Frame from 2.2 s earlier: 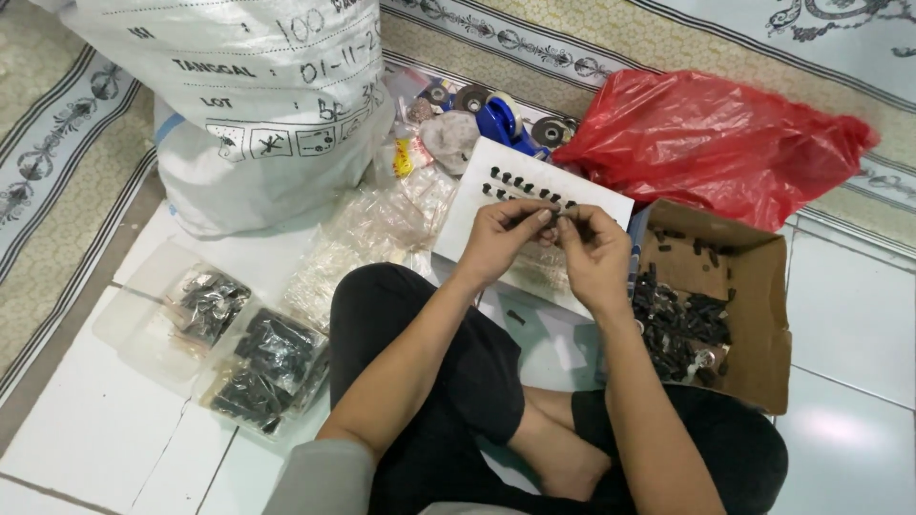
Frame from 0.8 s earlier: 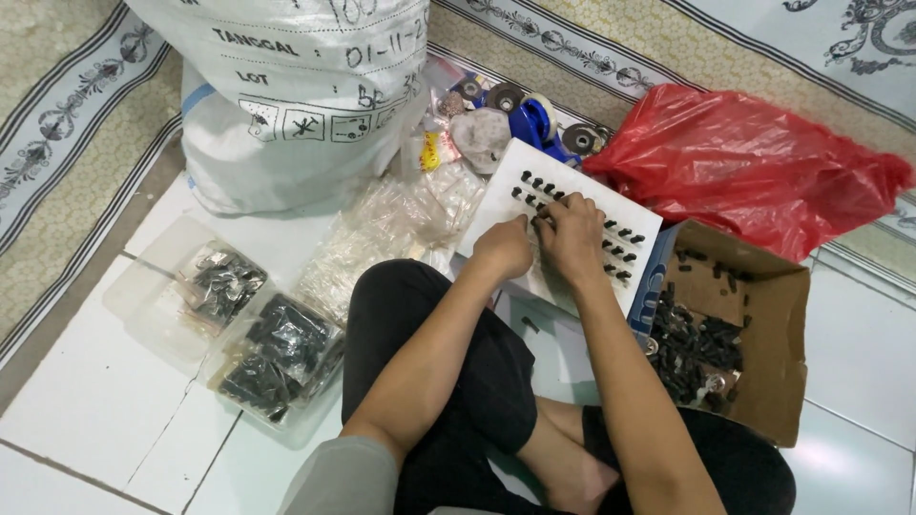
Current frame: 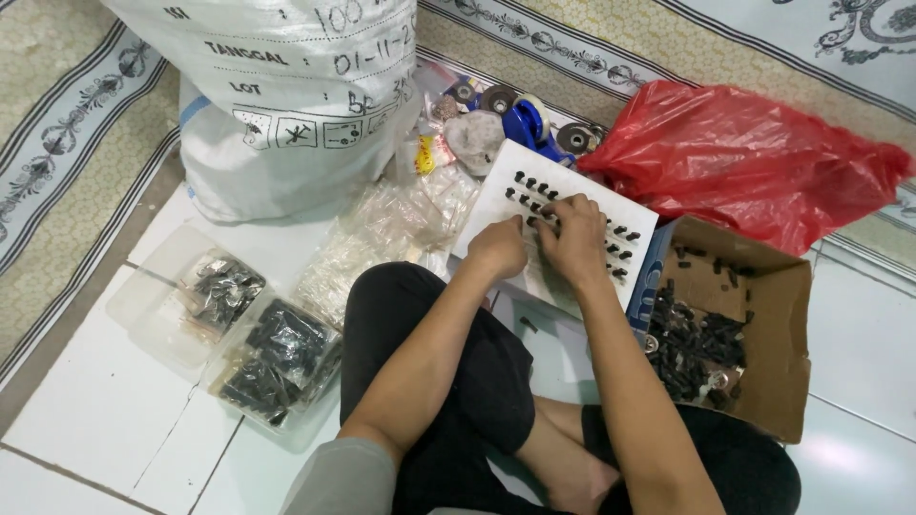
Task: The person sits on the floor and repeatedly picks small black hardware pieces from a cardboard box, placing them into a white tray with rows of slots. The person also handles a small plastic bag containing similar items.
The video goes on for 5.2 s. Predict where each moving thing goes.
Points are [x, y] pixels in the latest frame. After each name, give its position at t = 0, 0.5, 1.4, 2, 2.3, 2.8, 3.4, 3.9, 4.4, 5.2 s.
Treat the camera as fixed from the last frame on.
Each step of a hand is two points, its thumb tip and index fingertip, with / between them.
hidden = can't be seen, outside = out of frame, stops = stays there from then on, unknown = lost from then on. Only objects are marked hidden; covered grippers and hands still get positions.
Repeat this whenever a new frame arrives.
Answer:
small black hardware piece: hidden hidden hidden hidden hidden [719, 328] [638, 278] [584, 235] [570, 226] [529, 206]
left hand: [511, 251]/[515, 224] [603, 267]/[607, 258] [690, 328]/[686, 332] [725, 337]/[709, 329] [708, 341]/[695, 339] [720, 325]/[715, 318] [574, 248]/[580, 232] [571, 234]/[576, 218] [563, 226]/[566, 213] [502, 249]/[504, 206]
right hand: [539, 225]/[545, 216] [698, 280]/[713, 275] [712, 352]/[708, 359] [698, 329]/[702, 341] [699, 338]/[699, 345] [715, 326]/[709, 332] [633, 274]/[631, 280] [591, 231]/[590, 238] [575, 225]/[573, 233] [536, 208]/[540, 203]

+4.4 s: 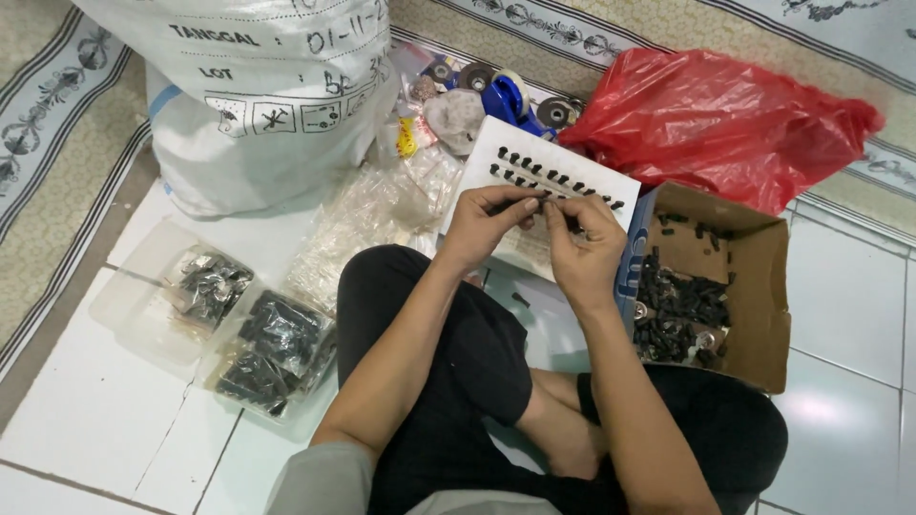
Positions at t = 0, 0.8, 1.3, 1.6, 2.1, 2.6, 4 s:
small black hardware piece: [544, 200] [506, 186] stops
left hand: [538, 202]/[540, 190] [482, 229]/[482, 188] [489, 232]/[488, 195] [487, 234]/[487, 196] [513, 222]/[498, 190] [672, 296]/[675, 294] [655, 303]/[652, 306]
right hand: [549, 199]/[547, 207] [512, 187]/[516, 183] [505, 196]/[509, 193] [507, 196]/[511, 188] [657, 227]/[662, 221] [670, 304]/[669, 297] [685, 306]/[680, 306]

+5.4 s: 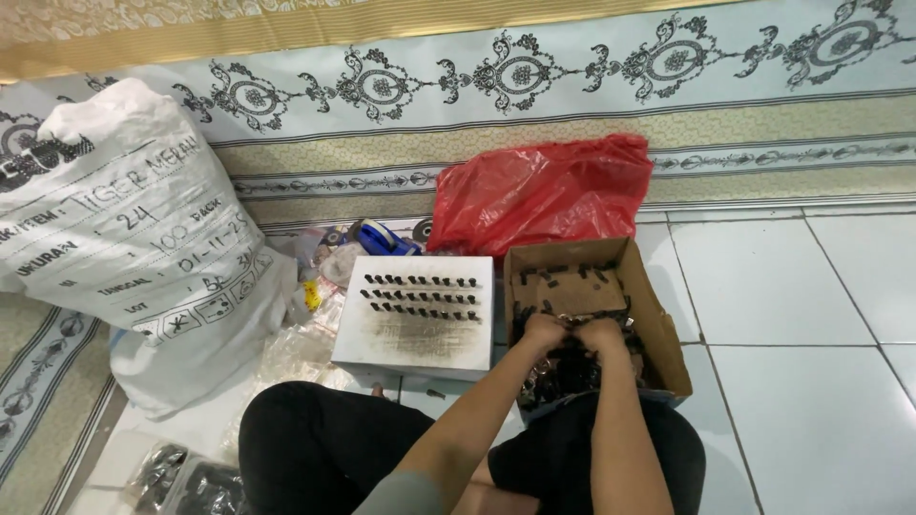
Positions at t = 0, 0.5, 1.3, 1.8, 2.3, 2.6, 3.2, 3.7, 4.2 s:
small black hardware piece: hidden hidden hidden hidden hidden hidden hidden [592, 328] [469, 305]
left hand: [570, 338]/[570, 333] [575, 327]/[571, 328] [569, 321]/[570, 325] [572, 326]/[563, 330] [555, 357]/[554, 364] [559, 339]/[560, 349] [570, 350]/[569, 355] [536, 327]/[541, 315] [383, 307]/[386, 292]
right hand: [579, 331]/[584, 342] [581, 327]/[586, 340] [585, 332]/[582, 335] [591, 335]/[592, 343] [589, 352]/[587, 357] [583, 339]/[580, 343] [592, 353]/[595, 352] [588, 332]/[595, 333] [461, 304]/[460, 303]

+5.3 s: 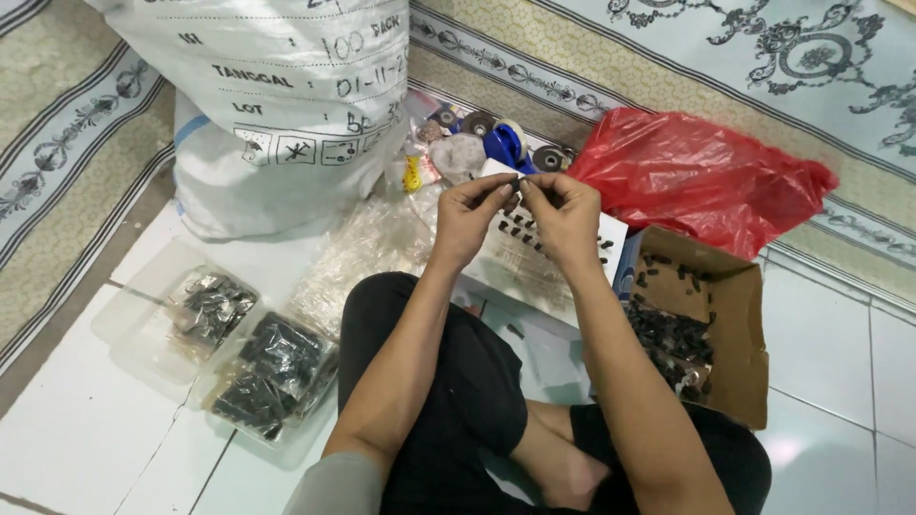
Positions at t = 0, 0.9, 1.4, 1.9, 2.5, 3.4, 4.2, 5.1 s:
small black hardware piece: [517, 186] [501, 216] [501, 217] [500, 207] stops
left hand: [512, 186]/[515, 173] [481, 245]/[483, 221] [479, 248]/[483, 227] [479, 246]/[476, 225] [548, 345]/[546, 343] [516, 354]/[510, 352] [521, 452]/[513, 435] [343, 256]/[344, 259]
right hand: [520, 182]/[519, 178] [500, 223]/[500, 219] [498, 227]/[499, 220] [524, 245]/[527, 238] [539, 375]/[534, 368] [558, 413]/[550, 408] [544, 453]/[556, 440] [534, 413]/[562, 423]

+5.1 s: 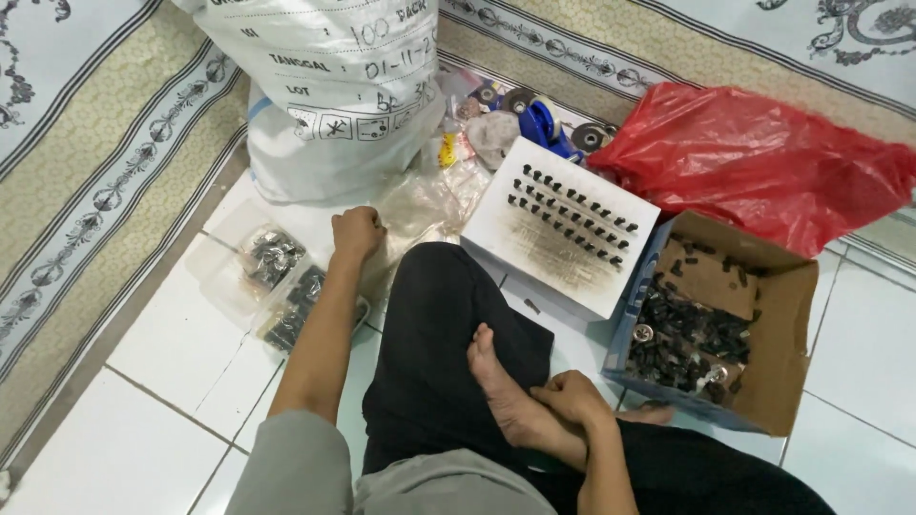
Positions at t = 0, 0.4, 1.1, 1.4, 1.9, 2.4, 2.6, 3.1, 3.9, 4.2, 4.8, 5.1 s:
small clear plastic bag: [396, 229] [377, 228] [509, 279] [525, 323] [579, 397] [574, 370] [576, 350] [582, 367] [587, 345] [578, 342] [604, 347] [609, 346]
left hand: [375, 228]/[377, 231] [353, 208]/[350, 224] [470, 241]/[493, 223] [453, 261]/[429, 235] [577, 399]/[588, 376] [562, 363]/[570, 354] [557, 343]/[563, 335] [579, 354]/[576, 361] [573, 333]/[572, 340] [569, 325]/[570, 329] [590, 344]/[593, 333] [596, 335]/[599, 330]
right hand: [532, 391]/[556, 404] [531, 392]/[556, 401] [527, 317]/[523, 308] [562, 348]/[566, 362] [580, 383]/[586, 394] [588, 362]/[579, 363] [584, 362]/[575, 365] [598, 353]/[588, 354] [595, 353]/[602, 346] [597, 348]/[586, 348] [612, 355]/[649, 332] [625, 348]/[650, 345]

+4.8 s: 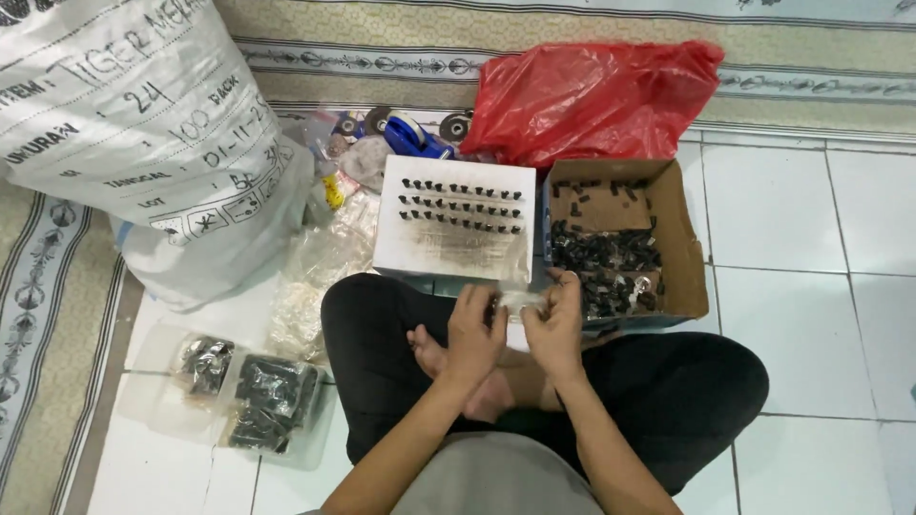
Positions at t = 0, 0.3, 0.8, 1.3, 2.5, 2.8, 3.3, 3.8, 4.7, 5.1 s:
small clear plastic bag: [518, 305] [519, 303] [516, 303] [519, 295] [502, 302] [476, 301] [473, 299] [474, 297] [474, 292] [486, 291]
small black hardware piece: [515, 213] [515, 213] [515, 213] [515, 213] [515, 213] [515, 213] [515, 213] [522, 218] [525, 204] [494, 284]
left hand: [503, 308]/[501, 298] [505, 298]/[506, 293] [511, 300]/[512, 291] [505, 311]/[500, 297] [486, 301]/[486, 308] [460, 299]/[464, 293] [458, 298]/[463, 290] [458, 294]/[462, 288] [460, 289]/[461, 283] [484, 280]/[485, 276]
right hand: [530, 308]/[551, 275] [533, 298]/[549, 287] [527, 293]/[528, 281] [544, 294]/[560, 264] [518, 299]/[516, 288] [519, 262]/[537, 243] [513, 225]/[514, 205] [515, 222]/[517, 215] [518, 216]/[517, 202] [494, 286]/[489, 279]

